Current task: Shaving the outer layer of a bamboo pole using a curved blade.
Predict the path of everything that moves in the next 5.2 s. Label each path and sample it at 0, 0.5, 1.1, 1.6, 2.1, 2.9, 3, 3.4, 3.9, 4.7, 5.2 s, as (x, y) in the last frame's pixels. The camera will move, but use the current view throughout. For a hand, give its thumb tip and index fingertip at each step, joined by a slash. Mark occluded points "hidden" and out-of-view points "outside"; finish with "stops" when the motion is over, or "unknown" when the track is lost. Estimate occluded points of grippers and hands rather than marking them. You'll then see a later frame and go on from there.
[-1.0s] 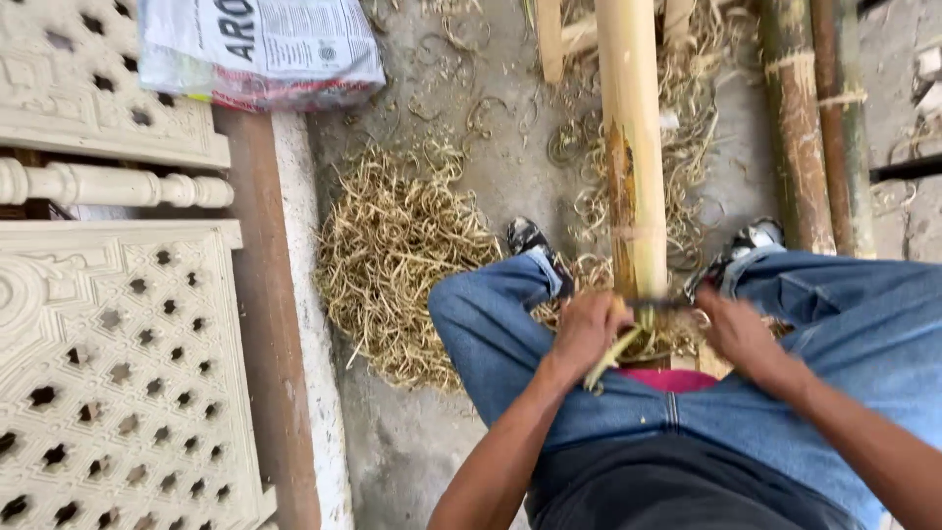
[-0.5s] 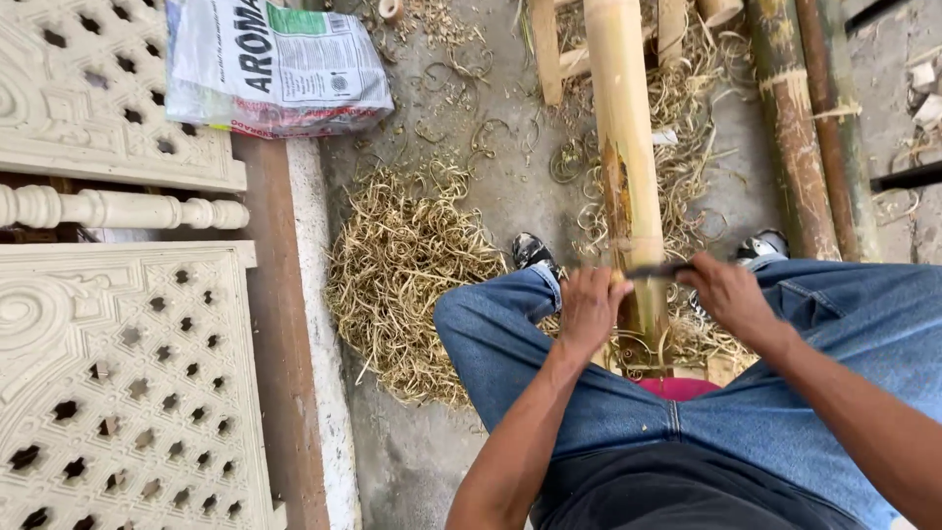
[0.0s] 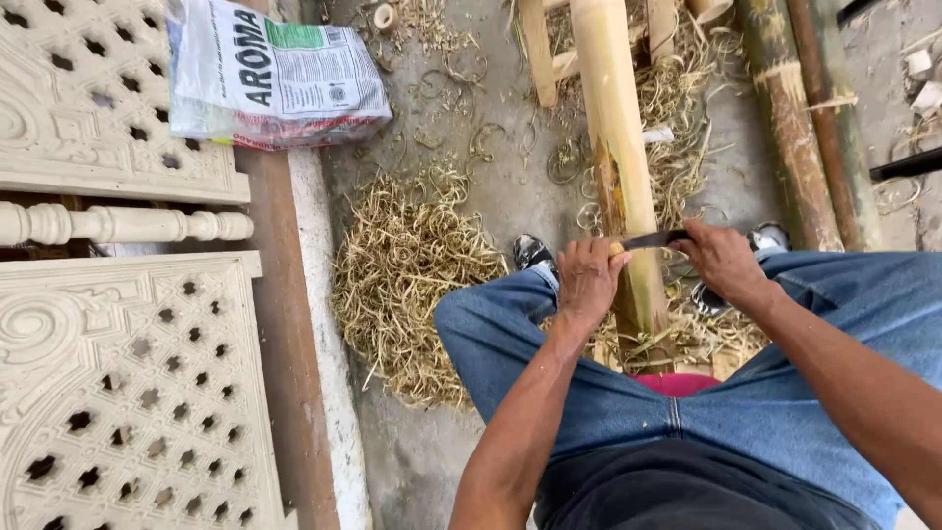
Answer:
curved sickle blade with wooden handle: (645, 241) (642, 234) (615, 269) (485, 212) (486, 214) (462, 217) (463, 219) (460, 226) (461, 218) (466, 215) (457, 197)
partly shaved pale bamboo pole: (620, 162) (620, 162) (620, 162) (620, 162) (620, 162) (620, 162) (620, 162) (620, 162) (620, 162) (583, 120) (601, 139)
thin green bamboo peel strip: hidden hidden (604, 306) (604, 306) (604, 306) (604, 306) (604, 306) (622, 333) hidden hidden hidden
left hand: (631, 260)/(608, 257) (633, 268)/(614, 257) (574, 303)/(569, 309) (478, 274)/(486, 281) (483, 267)/(491, 279) (459, 269)/(469, 278) (462, 267)/(472, 279) (459, 272)/(469, 284) (458, 270)/(468, 278) (458, 273)/(469, 286) (460, 261)/(470, 272)
right hand: (674, 247)/(685, 245) (676, 254)/(685, 255) (721, 309)/(722, 279) (668, 328)/(652, 318) (700, 308)/(699, 320) (724, 306)/(715, 274) (656, 307)/(653, 262) (619, 318)/(627, 316) (635, 270)/(684, 242) (607, 276)/(642, 259) (604, 274)/(654, 258)

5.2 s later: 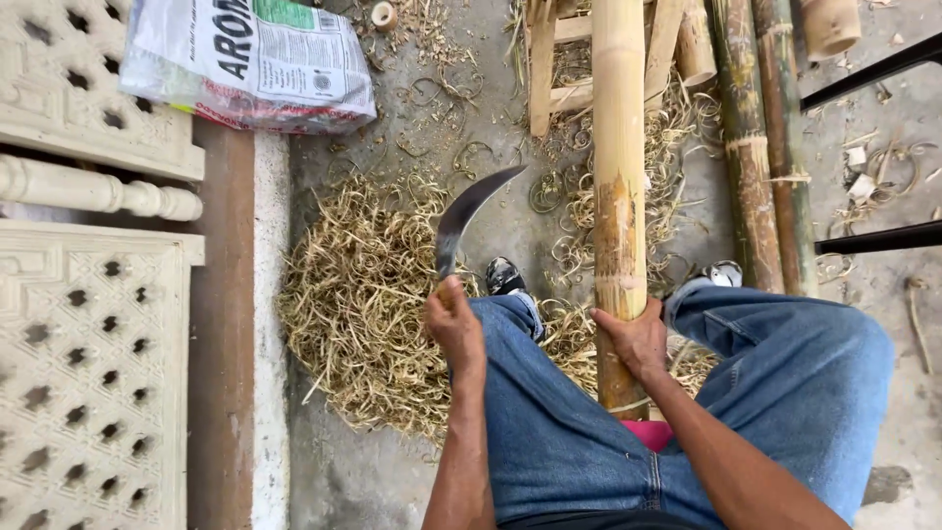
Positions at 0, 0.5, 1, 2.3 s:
curved sickle blade with wooden handle: (459, 212) (623, 186) (617, 127) (623, 175)
left hand: (454, 280)/(460, 291) (573, 212)/(562, 222) (599, 142)/(580, 147) (609, 185)/(587, 178)
right hand: (594, 311)/(642, 301) (667, 261)/(698, 251) (639, 132)/(652, 139) (642, 183)/(655, 190)

